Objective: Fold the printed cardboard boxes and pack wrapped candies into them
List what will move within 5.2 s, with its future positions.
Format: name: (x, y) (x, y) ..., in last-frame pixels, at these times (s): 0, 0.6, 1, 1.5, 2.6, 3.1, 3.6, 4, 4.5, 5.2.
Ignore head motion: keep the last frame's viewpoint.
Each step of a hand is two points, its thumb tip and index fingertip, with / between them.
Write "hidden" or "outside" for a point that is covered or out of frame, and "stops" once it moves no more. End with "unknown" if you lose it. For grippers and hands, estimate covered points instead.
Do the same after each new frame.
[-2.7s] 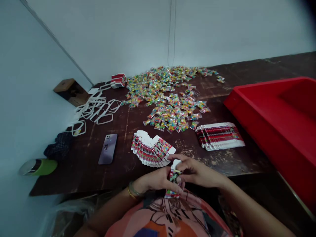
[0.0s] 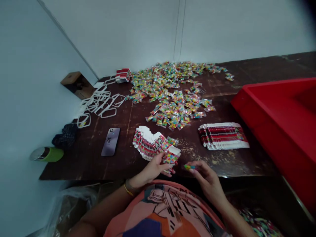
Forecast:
printed cardboard candy box: (170, 159) (171, 165) (176, 171) (170, 170) hidden hidden hidden hidden hidden hidden
printed cardboard candy box: (164, 144) (164, 144) (164, 144) (164, 144) (164, 143) (172, 142) (168, 174) (169, 175) (170, 174) (172, 174)
left hand: (173, 167)/(173, 157) (175, 170)/(178, 167) (173, 170)/(179, 167) (172, 167)/(178, 162) (164, 168)/(168, 165) (163, 160)/(164, 149) (180, 180)/(181, 168) (181, 180)/(179, 172) (179, 185)/(177, 182) (179, 177)/(172, 177)
right hand: (191, 169)/(189, 166) (177, 168)/(171, 167) (176, 171)/(172, 167) (176, 165)/(169, 159) (171, 150)/(169, 140) (170, 153)/(169, 152) (169, 171)/(169, 167) (171, 171)/(172, 176) (170, 174)/(170, 175) (178, 175)/(180, 178)

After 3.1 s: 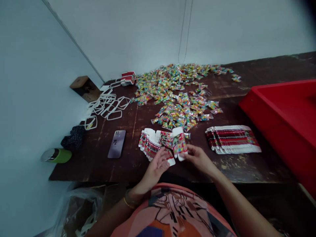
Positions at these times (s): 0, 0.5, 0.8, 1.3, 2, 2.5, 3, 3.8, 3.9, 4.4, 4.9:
printed cardboard candy box: (180, 144) (177, 178) (178, 179) (179, 178) (181, 178) (180, 178) (174, 181) (171, 182) (170, 180) (162, 156) (181, 164)
wrapped candy packet: (187, 136) (187, 136) (187, 136) (187, 136) (187, 136) (187, 136) (187, 136) (187, 136) (187, 136) (188, 142) (189, 152)
left hand: (172, 163)/(171, 152) (190, 184)/(190, 172) (191, 184)/(187, 176) (189, 190)/(187, 187) (188, 181)/(180, 181) (180, 179)/(176, 169) (176, 173)/(178, 161) (171, 179)/(174, 163) (172, 176)/(175, 163) (159, 159)/(160, 154) (182, 176)/(184, 163)
right hand: (178, 156)/(176, 155) (178, 175)/(178, 171) (180, 175)/(181, 180) (179, 178)/(179, 179) (188, 179)/(190, 183) (189, 174)/(186, 161) (180, 170)/(181, 179) (177, 181)/(168, 175) (178, 171)/(170, 168) (188, 147)/(189, 147) (190, 155)/(189, 152)

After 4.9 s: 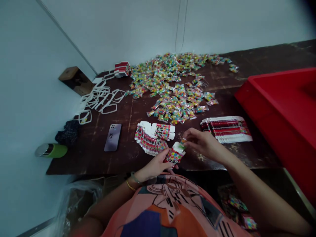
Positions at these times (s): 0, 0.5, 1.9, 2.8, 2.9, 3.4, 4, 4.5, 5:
printed cardboard candy box: (162, 147) (162, 147) (162, 147) (168, 155) (172, 157) (175, 163) (179, 169) (175, 171) (167, 168)
left hand: (176, 166)/(178, 154) (175, 160)/(178, 157) (169, 155)/(174, 150) (175, 162)/(176, 162) (177, 167)/(177, 166) (178, 162)/(173, 152) (178, 164)/(180, 154) (175, 169)/(179, 153) (168, 168)/(172, 161)
right hand: (184, 146)/(182, 143) (182, 152)/(177, 151) unknown

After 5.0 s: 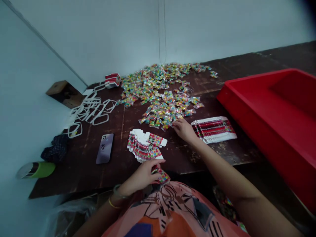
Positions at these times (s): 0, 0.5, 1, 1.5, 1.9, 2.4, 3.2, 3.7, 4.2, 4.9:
printed cardboard candy box: (161, 175) (155, 161) (163, 163) (163, 166) (168, 167) (166, 172) hidden hidden hidden hidden
printed cardboard candy box: (156, 140) (156, 140) (156, 140) (156, 140) (156, 140) (156, 140) (152, 139) (156, 159) (164, 164) (169, 177)
wrapped candy packet: hidden (181, 152) (171, 160) hidden hidden hidden hidden hidden hidden hidden
left hand: (161, 175)/(165, 167) (157, 162)/(160, 158) (167, 165)/(168, 160) (159, 157)/(169, 163) (168, 165)/(172, 164) (167, 167)/(172, 164) outside (161, 165)/(163, 164) (172, 166)/(169, 166) (168, 169)/(170, 167)
right hand: (173, 128)/(171, 125) (183, 175)/(179, 162) (175, 150)/(172, 150) (172, 154)/(170, 153) (167, 166)/(164, 165) (169, 168)/(162, 161) (158, 145)/(153, 141) (161, 162)/(155, 155) (167, 160)/(169, 163) (173, 171)/(171, 169)

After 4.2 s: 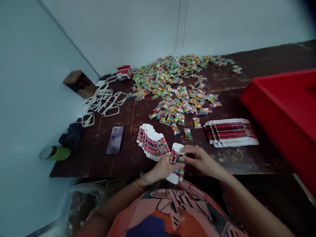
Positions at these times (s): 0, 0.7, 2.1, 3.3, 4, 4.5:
printed cardboard candy box: (177, 163) (182, 179) (158, 161) (182, 165) (184, 164) hidden
wrapped candy packet: (188, 134) (188, 134) (188, 153) hidden hidden hidden
left hand: (184, 167)/(180, 166) (180, 169)/(182, 167) (159, 166)/(160, 160) (178, 156)/(187, 160) (183, 162)/(188, 156) (173, 157)/(177, 152)
right hand: (181, 160)/(181, 163) (185, 172)/(182, 169) (191, 174)/(188, 156) (191, 161)/(184, 155) (187, 157)/(182, 155) (231, 187)/(225, 182)

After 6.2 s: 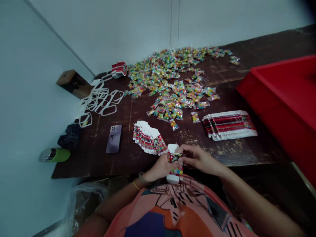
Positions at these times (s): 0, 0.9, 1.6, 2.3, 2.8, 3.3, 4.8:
printed cardboard candy box: (174, 163) (175, 172) (164, 172) (183, 157) (179, 159) (180, 161) hidden
printed cardboard candy box: (159, 144) (159, 144) (159, 144) (159, 144) (159, 144) (159, 144) (160, 137)
wrapped candy packet: (195, 117) (195, 117) (189, 117) (195, 153) hidden hidden hidden
left hand: (182, 162)/(179, 159) (175, 164)/(182, 153) (162, 169)/(164, 162) (184, 167)/(189, 158) (185, 162)/(185, 156) unknown
right hand: (179, 160)/(178, 158) (179, 161)/(177, 167) (185, 121)/(184, 116) (194, 157)/(190, 150) (191, 155)/(185, 153) (183, 158)/(178, 157) (171, 149)/(167, 145)

